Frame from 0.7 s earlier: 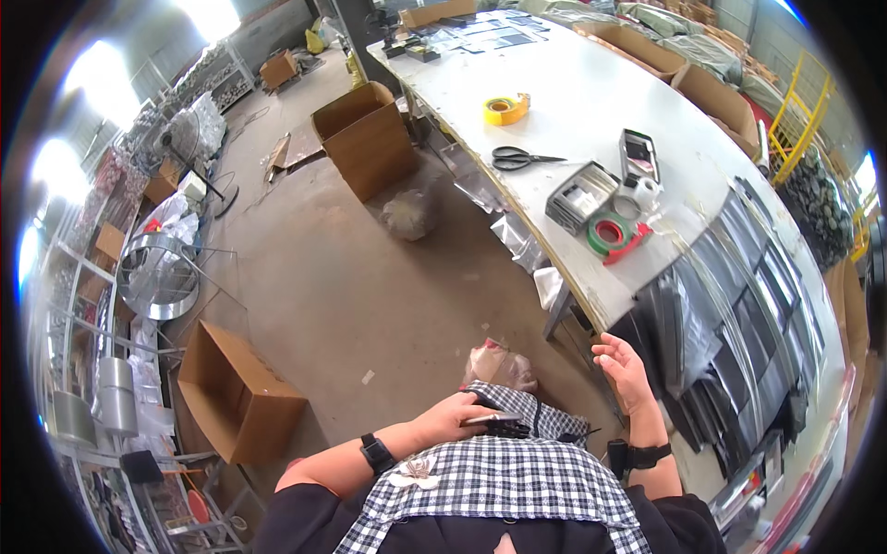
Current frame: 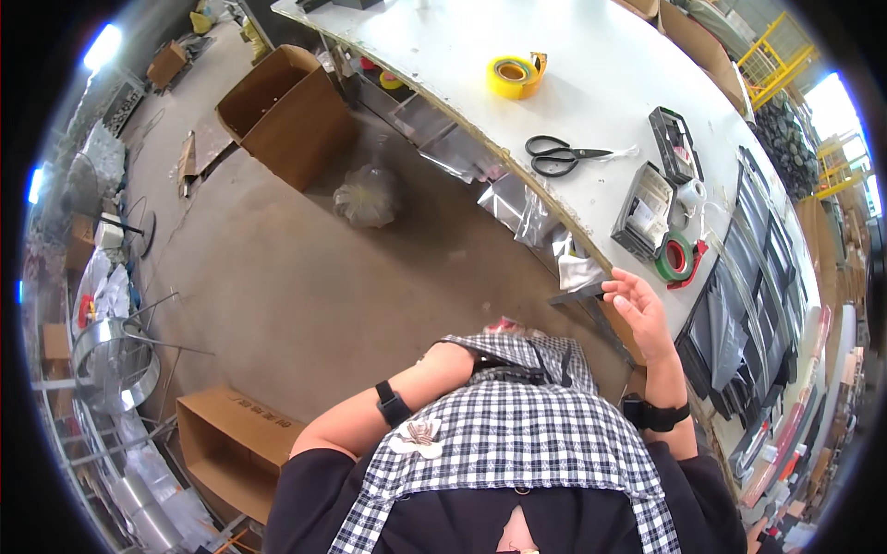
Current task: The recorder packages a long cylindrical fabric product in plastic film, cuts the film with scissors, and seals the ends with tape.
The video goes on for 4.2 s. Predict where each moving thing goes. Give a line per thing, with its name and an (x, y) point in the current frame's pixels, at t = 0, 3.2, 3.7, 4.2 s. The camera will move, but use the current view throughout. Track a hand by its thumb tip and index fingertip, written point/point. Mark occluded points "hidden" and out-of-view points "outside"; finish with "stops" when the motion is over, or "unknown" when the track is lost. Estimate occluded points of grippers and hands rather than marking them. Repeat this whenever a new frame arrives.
right hand: (617, 300)/(615, 273) (418, 194)/(441, 198) (316, 347)/(318, 351) (383, 404)/(382, 402)

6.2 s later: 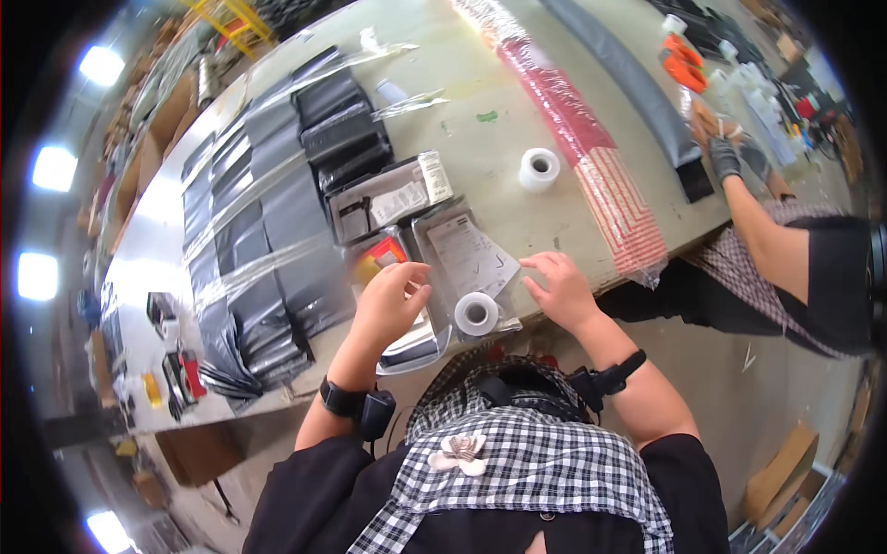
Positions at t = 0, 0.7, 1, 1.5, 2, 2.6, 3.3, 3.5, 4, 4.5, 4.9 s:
white shipping label: (475, 258) (477, 258) (476, 261) (472, 262) (478, 261) (522, 228) (645, 187) (743, 215) (691, 523) hidden hidden
red and cream rolled mat: (571, 120) (571, 120) (571, 120) (571, 120) (571, 120) (571, 120) (544, 83) (576, 110) (661, 195) (444, 313) (239, 353)
left hand: (425, 289)/(425, 270) (459, 280)/(471, 256) (448, 289)/(454, 282) (444, 292)/(448, 289) (444, 290)/(449, 288) (447, 289)/(452, 286) (537, 168)/(533, 147) (499, 71)/(537, 85) (514, 24)/(581, 20) (158, 506)/(164, 483) (140, 505)/(126, 474)
right hand: (530, 282)/(529, 264) (493, 287)/(502, 242) (499, 286)/(511, 246) (496, 287)/(507, 248) (498, 259)/(511, 229) (530, 224)/(538, 220) (637, 225)/(672, 200) (723, 297)/(767, 238) (635, 548)/(679, 541) (548, 539)/(573, 524) (446, 541)/(451, 522)

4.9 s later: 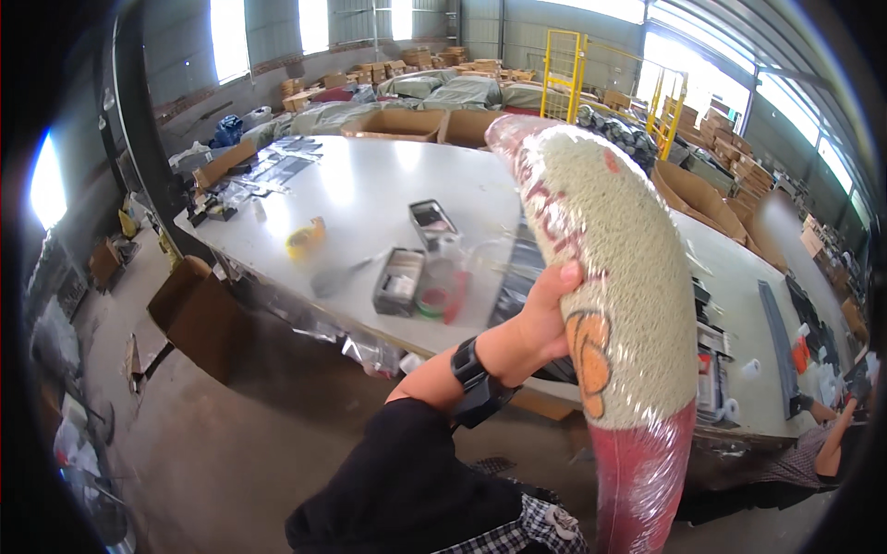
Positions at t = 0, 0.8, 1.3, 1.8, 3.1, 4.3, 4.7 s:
white shipping label: hidden hidden (274, 320) (278, 284) (271, 236) hidden hidden
red and cream rolled mat: (631, 339) (379, 279) (375, 171) (334, 184) (334, 184) (334, 184) hidden
left hand: (571, 267)/(627, 244) (245, 190)/(301, 171) (311, 72)/(335, 66) (272, 277)/(283, 277) (267, 216)/(276, 205) (340, 273)/(354, 259) (417, 305)/(418, 298)
right hand: outside (344, 525)/(377, 534) (260, 315)/(285, 319) (264, 282)/(280, 294) (270, 238)/(281, 240) (286, 488)/(288, 488) (212, 474)/(214, 473)

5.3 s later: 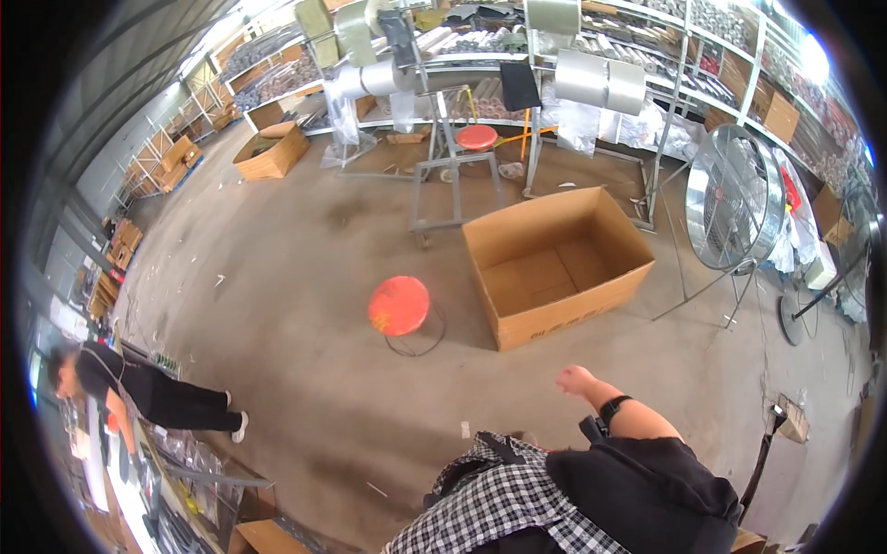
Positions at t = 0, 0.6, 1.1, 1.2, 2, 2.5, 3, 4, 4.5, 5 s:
black scissors: hidden (570, 260) (640, 269) (651, 271) (632, 372) (583, 290) (538, 241) (580, 250) (569, 237) (602, 234)
empty open cardboard box: (554, 267) (554, 267) (554, 267) (544, 269) (551, 289) (513, 227) (472, 206) (444, 124) (454, 115) (442, 150)
left hand: outside (561, 308)/(559, 298) (559, 290)/(553, 292) (528, 302)/(517, 304) (486, 311)/(479, 316) (505, 199)/(499, 201) (471, 173)/(468, 175) (483, 37)/(482, 37) (373, 65)/(368, 65) (421, 121)/(422, 120)
right hand: (547, 383)/(550, 384) (555, 295)/(554, 288) (629, 290)/(633, 290) (645, 290)/(648, 290) (630, 370)/(625, 381) (589, 297)/(586, 306) (529, 258)/(530, 264) (583, 264)/(580, 272) (585, 252)/(582, 260) (622, 243)/(613, 258)

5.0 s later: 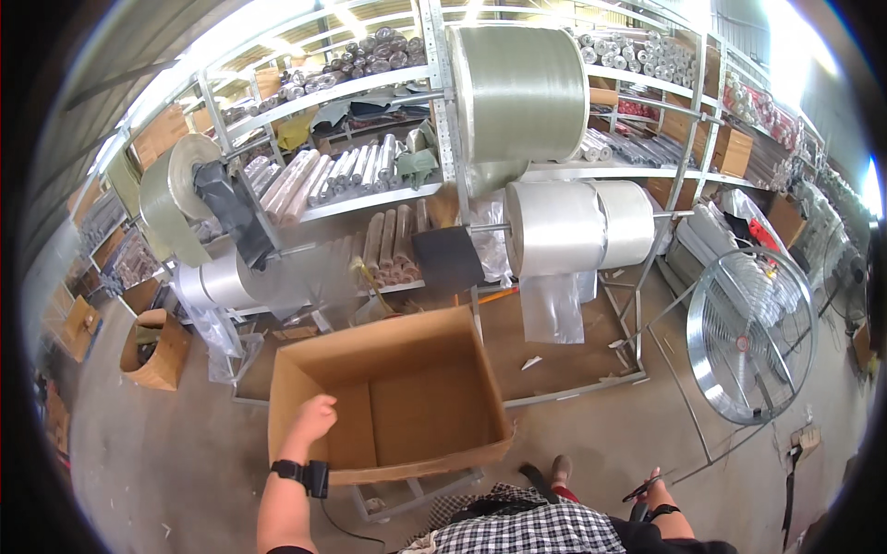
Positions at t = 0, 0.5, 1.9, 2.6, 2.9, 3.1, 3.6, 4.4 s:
black scissors: (642, 489) (659, 416) (670, 335) (650, 346) (645, 543) outside hidden hidden
grey-green plastic film sleeve: (496, 176) (496, 176) (502, 209) (555, 371) outside outside hidden hidden
large grey-green film roll: (518, 94) (518, 94) (519, 96) (687, 119) hidden hidden hidden hidden
left hand: (332, 413)/(332, 402) (501, 267)/(497, 252) (530, 231)/(522, 231) (585, 548)/(573, 553) outside unknown
right hand: (656, 468)/(644, 482) (661, 401)/(655, 409) (664, 335)/(664, 334) (646, 368)/(640, 346) (652, 538)/(638, 547) outside outside unknown

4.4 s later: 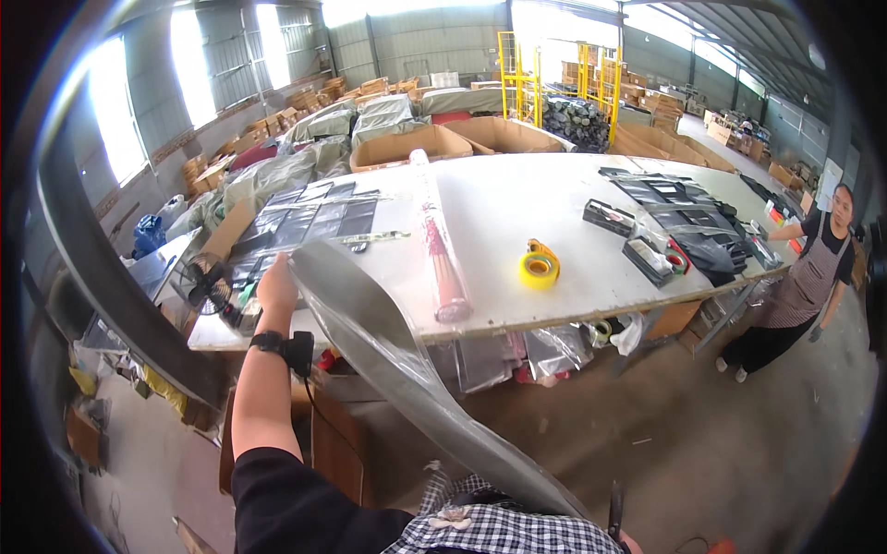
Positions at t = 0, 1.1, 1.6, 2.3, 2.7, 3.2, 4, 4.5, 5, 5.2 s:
black scissors: (615, 512) (493, 233) (497, 222) (487, 225) (510, 252) (517, 297) (556, 343) (518, 256) (500, 235) (499, 232)
grey-green plastic film sleeve: (402, 367) (463, 192) (466, 193) (466, 193) (468, 208) (460, 213) (468, 192) (463, 201) (458, 190) (460, 194)
left hand: (284, 270)/(285, 259) (490, 273)/(492, 287) (497, 277)/(504, 285) (455, 206)/(483, 218) (466, 200)/(464, 197) (446, 187)/(446, 179) (456, 156)/(462, 142) (454, 196)/(437, 183) (478, 248)/(509, 267) (505, 268)/(524, 278)
right hand: (587, 535)/(591, 517) (480, 233)/(487, 235) (484, 211)/(501, 219) (478, 231)/(485, 223) (488, 259)/(504, 252) (496, 299)/(521, 303) (526, 362)/(534, 369) (505, 259)/(512, 263) (490, 233)/(490, 239) (491, 228)/(488, 237)

